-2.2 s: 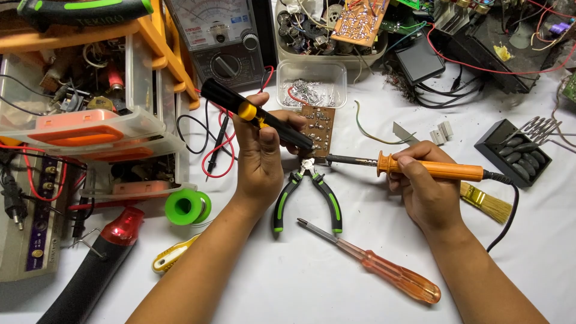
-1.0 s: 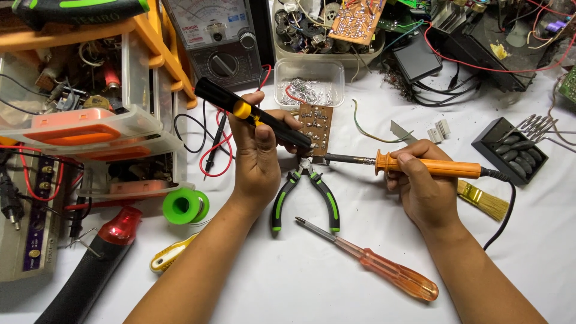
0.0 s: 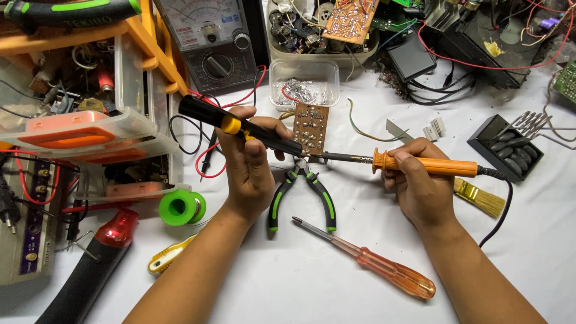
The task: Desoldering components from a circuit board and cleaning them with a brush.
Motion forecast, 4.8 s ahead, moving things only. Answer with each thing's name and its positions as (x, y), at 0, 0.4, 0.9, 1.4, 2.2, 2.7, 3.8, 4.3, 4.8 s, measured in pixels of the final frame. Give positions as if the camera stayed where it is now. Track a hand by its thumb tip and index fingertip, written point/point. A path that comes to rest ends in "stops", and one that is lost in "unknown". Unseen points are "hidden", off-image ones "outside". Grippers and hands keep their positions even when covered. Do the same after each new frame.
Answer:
black and yellow desoldering pump: (241, 128) (249, 131) (253, 135) (262, 142) (265, 144) (238, 121) outside outside (244, 14)
left hand: (250, 145)/(253, 114) (257, 147)/(262, 118) (264, 152)/(268, 123) (276, 158)/(278, 130) (280, 156)/(285, 133) (251, 134)/(234, 98) outside outside outside/(247, 22)
right hand: (401, 154)/(393, 160) (400, 155)/(394, 160) (400, 155)/(393, 160) (399, 155)/(393, 160) (399, 154)/(393, 159) (417, 149)/(414, 158) (414, 151)/(408, 160) stops

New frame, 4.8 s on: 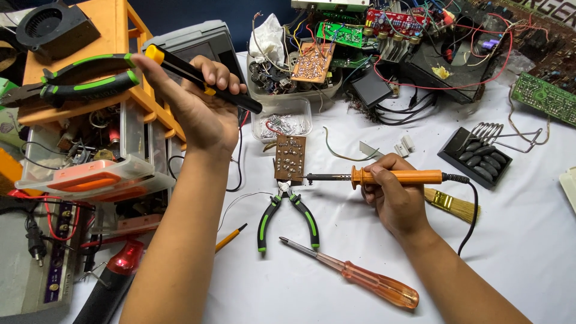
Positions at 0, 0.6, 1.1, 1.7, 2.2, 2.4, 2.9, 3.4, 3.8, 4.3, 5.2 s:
black and yellow desoldering pump: (203, 80) (203, 82) (206, 71) (199, 79) (178, 112) (183, 145) (212, 172) (208, 169) (205, 169) (211, 169) (213, 167)
orange soldering iron: (373, 177) (373, 177) (373, 177) (373, 177) (374, 175) (378, 170) (374, 173) (371, 172) (367, 170) (366, 171) (360, 172)
left hand: (135, 69)/(209, 83) (186, 72)/(203, 78) (219, 60)/(213, 53) (179, 70)/(194, 62) (175, 111)/(172, 89) (175, 149)/(177, 127) (217, 178)/(211, 151) (207, 178)/(213, 153) (201, 177)/(208, 153) (208, 176)/(217, 154) (212, 172)/(221, 155)
right hand: (376, 168)/(375, 176) (375, 167)/(376, 176) (376, 168)/(375, 176) (376, 168)/(373, 175) (380, 166)/(377, 172) (384, 161)/(379, 166) (377, 164)/(371, 168) (374, 163)/(369, 168) (369, 159)/(365, 165) (366, 161)/(364, 166) (361, 165)/(360, 171)

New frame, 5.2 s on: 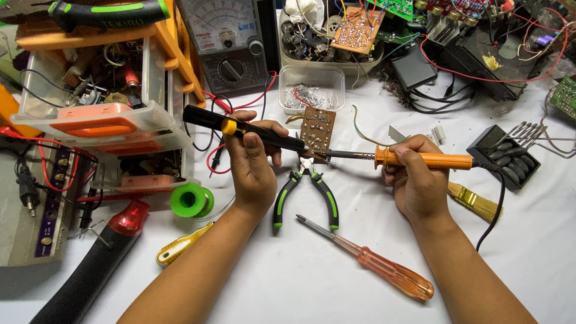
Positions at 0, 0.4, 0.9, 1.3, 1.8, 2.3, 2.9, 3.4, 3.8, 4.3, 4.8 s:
orange soldering iron: (394, 157) (394, 158) (393, 164) (392, 167) (392, 168) (392, 174) stops
right hand: (397, 149)/(393, 156) (395, 152)/(393, 157) (390, 158)/(391, 158) (389, 161)/(390, 161) (387, 163)/(390, 164) (383, 167)/(389, 168) stops

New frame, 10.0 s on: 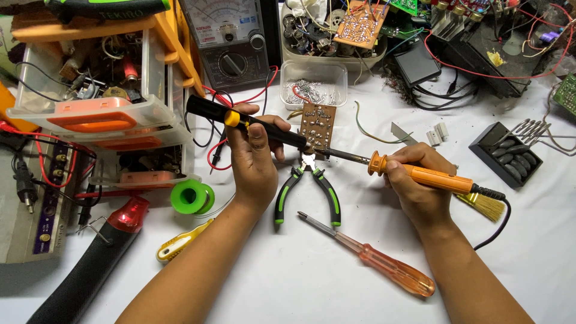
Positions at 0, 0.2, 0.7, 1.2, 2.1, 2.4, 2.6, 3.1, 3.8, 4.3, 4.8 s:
left hand: (252, 126)/(257, 113) (252, 126)/(257, 114) (253, 127)/(257, 114) (252, 126)/(257, 113) (251, 126)/(257, 113) (253, 127)/(257, 114) (252, 128)/(256, 114) (253, 127)/(257, 113) (252, 126)/(257, 113) (251, 127)/(257, 113) (258, 142)/(262, 121)

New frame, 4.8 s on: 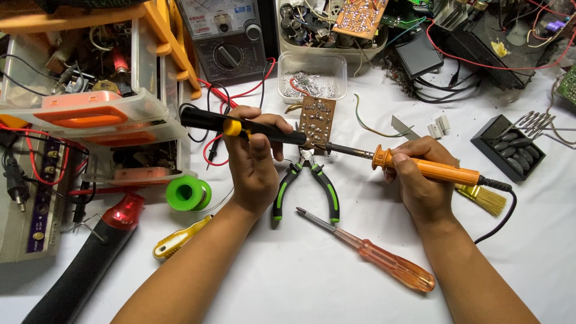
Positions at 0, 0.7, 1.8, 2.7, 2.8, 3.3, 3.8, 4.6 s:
black and yellow desoldering pump: (244, 127) (254, 134) (269, 141) (254, 131) (250, 120) (266, 15) outside (268, 0)
left hand: (254, 137)/(258, 115) (266, 145)/(269, 122) (287, 152)/(286, 129) (263, 143)/(260, 109) (260, 132)/(250, 91) outside/(269, 27) outside (281, 10)/outside
right hand: (401, 153)/(397, 157) (402, 152)/(398, 154) (400, 152)/(397, 156) (411, 149)/(406, 152) (410, 149)/(404, 153) (408, 151)/(409, 162) (404, 152)/(404, 160) (402, 152)/(401, 157)

